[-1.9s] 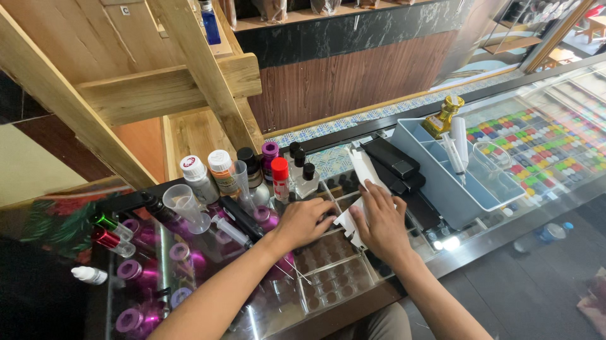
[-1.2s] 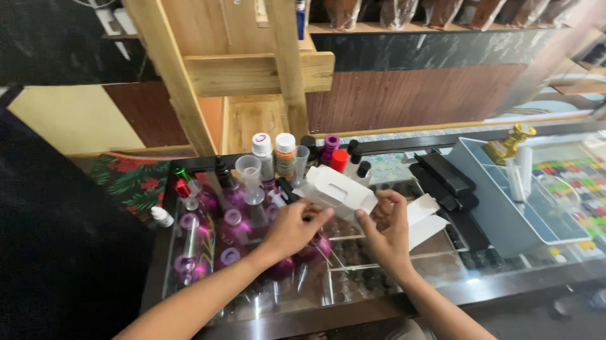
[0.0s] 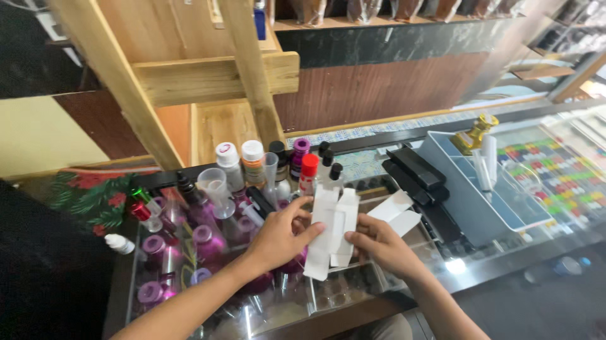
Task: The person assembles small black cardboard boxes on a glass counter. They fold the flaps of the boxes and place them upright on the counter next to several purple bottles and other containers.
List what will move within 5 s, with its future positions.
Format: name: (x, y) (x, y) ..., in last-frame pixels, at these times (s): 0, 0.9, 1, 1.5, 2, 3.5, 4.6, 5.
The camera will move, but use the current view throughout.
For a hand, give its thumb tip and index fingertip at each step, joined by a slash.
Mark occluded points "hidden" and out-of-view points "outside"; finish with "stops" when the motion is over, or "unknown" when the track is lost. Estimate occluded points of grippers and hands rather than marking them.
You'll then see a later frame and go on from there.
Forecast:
flat white cardboard box: (330, 229) (381, 214) stops
small black cardboard box: (418, 167) (411, 157) (411, 157) (387, 170) (242, 216) (232, 231) (228, 228) (228, 224)
left hand: (321, 226)/(312, 199) (358, 217)/(361, 212) (358, 216)/(361, 210) (359, 216)/(360, 214) (216, 211)/(234, 210) (247, 246)/(225, 193) (241, 245)/(231, 205) (242, 243)/(227, 198)
right hand: (344, 236)/(339, 232) (405, 180)/(419, 159) (407, 181)/(418, 159) (399, 186)/(402, 175) (271, 227)/(264, 222) (261, 224)/(257, 189) (253, 213)/(252, 200) (249, 218)/(256, 202)

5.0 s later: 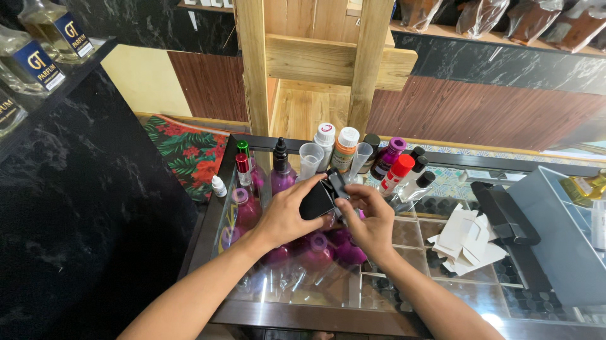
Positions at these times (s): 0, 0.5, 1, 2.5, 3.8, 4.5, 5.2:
small black cardboard box: (320, 198) (321, 197) (320, 197) (319, 199) (315, 198) (319, 207) (366, 206)
left hand: (327, 219)/(326, 174) (327, 219)/(328, 174) (328, 217)/(329, 171) (329, 219)/(327, 167) (317, 219)/(311, 182) (330, 225)/(327, 186) (373, 226)/(369, 185)
right hand: (339, 199)/(349, 186) (338, 200)/(348, 181) (344, 202)/(340, 192) (338, 213)/(331, 197) (334, 214)/(337, 183) (337, 226)/(342, 174) (416, 198)/(442, 187)

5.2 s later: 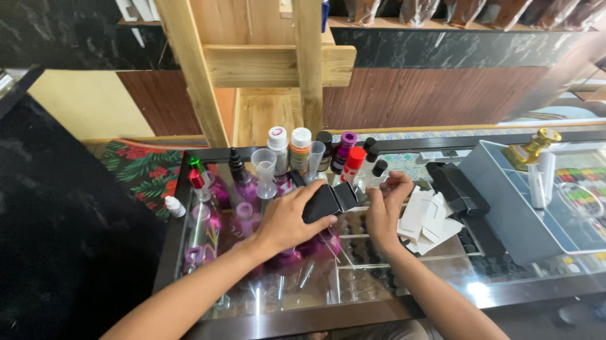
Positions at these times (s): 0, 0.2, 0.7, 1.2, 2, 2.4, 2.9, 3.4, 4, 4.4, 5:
small black cardboard box: (324, 203) (340, 201) (338, 201) (334, 200) (282, 208) (282, 207) (285, 212) (283, 214) (281, 216) (279, 215) (277, 210)
clear perfume bottle with black cap: (374, 177) (374, 177) (372, 182) (386, 178) (287, 196) (284, 201) hidden hidden hidden hidden hidden
left hand: (332, 221)/(324, 182) (347, 219)/(341, 179) (345, 219)/(339, 180) (339, 216)/(334, 179) (289, 224)/(281, 204) (280, 222)/(276, 209) (278, 225)/(276, 194) (267, 208)/(272, 204) (272, 212)/(268, 202) (273, 213)/(276, 207) (274, 228)/(267, 200)
right hand: (372, 187)/(394, 173) (373, 191)/(397, 163) (368, 189)/(383, 175) (389, 175)/(392, 170) (287, 207)/(288, 185) (289, 212)/(290, 183) (306, 203)/(300, 182) (302, 201)/(300, 183) (297, 207)/(301, 198) (295, 208)/(293, 203) (284, 222)/(283, 197)

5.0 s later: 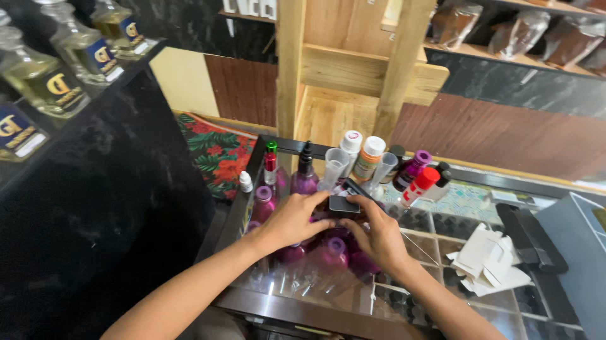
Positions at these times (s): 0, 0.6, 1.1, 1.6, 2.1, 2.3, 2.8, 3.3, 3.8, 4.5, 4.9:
small black cardboard box: (342, 209) (280, 195) (264, 184) stops
left hand: (335, 225)/(333, 197) (269, 212)/(268, 190) (259, 206)/(255, 197) (259, 207)/(256, 197) (280, 213)/(267, 220) (330, 230)/(325, 224) (364, 225)/(354, 212) (325, 212)/(318, 211) (330, 221)/(325, 216) (415, 249)/(413, 237) (514, 283)/(516, 262)
right hand: (344, 222)/(349, 198) (279, 208)/(283, 182) (269, 199)/(270, 169) (272, 205)/(280, 165) (299, 227)/(305, 189) (344, 224)/(348, 216) (372, 213)/(375, 209) (343, 224)/(350, 223) (340, 227)/(345, 216) (365, 212)/(370, 205) (348, 223)/(353, 212)

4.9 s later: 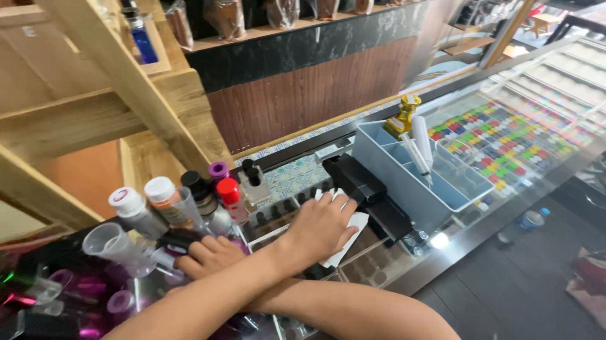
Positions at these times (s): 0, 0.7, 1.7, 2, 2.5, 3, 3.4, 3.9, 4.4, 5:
small black cardboard box: (355, 178) (347, 187) (178, 257) (175, 256) (164, 282) (156, 291) (154, 300) (156, 285) stops
left hand: (356, 229)/(347, 211) (355, 211)/(361, 212) (151, 304)/(148, 283) (163, 308)/(153, 297) (121, 282)/(166, 270) (114, 284)/(175, 286) (139, 294)/(173, 299) (175, 307)/(142, 253) (171, 299)/(143, 253) (171, 297)/(138, 253)
right hand: (182, 288)/(185, 270) (185, 272)/(199, 247) (191, 269)/(189, 238) (191, 251)/(182, 227) (166, 281)/(169, 258) (172, 283)/(180, 223) (184, 257)/(169, 232) (184, 259)/(176, 236) (182, 258)/(174, 251) (171, 269)/(170, 259)

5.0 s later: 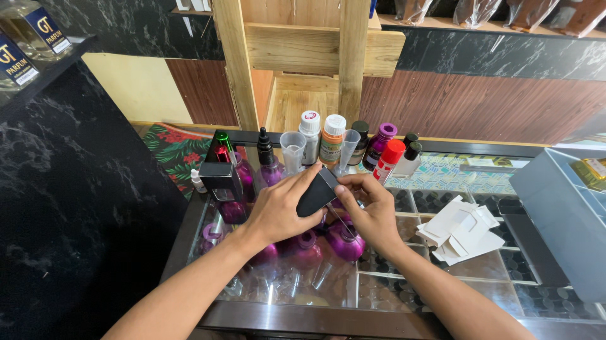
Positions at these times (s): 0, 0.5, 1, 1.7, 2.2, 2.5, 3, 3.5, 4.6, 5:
small black cardboard box: (317, 193) (314, 194) (319, 203) (313, 196) (314, 204) (312, 205) (315, 206) (319, 212) (325, 209) (332, 215)
left hand: (323, 209)/(322, 163) (327, 206)/(316, 166) (319, 225)/(313, 185) (314, 218)/(305, 181) (311, 225)/(315, 172) (320, 228)/(319, 176) (322, 229)/(317, 189) (323, 232)/(317, 195) (333, 227)/(324, 190) (341, 234)/(333, 190)
right hand: (337, 188)/(339, 180) (333, 205)/(339, 165) (332, 221)/(327, 172) (333, 211)/(328, 182) (334, 223)/(324, 177) (326, 225)/(324, 186) (327, 212)/(327, 181) (346, 196)/(362, 205) (362, 191)/(374, 185) (378, 190)/(382, 195)

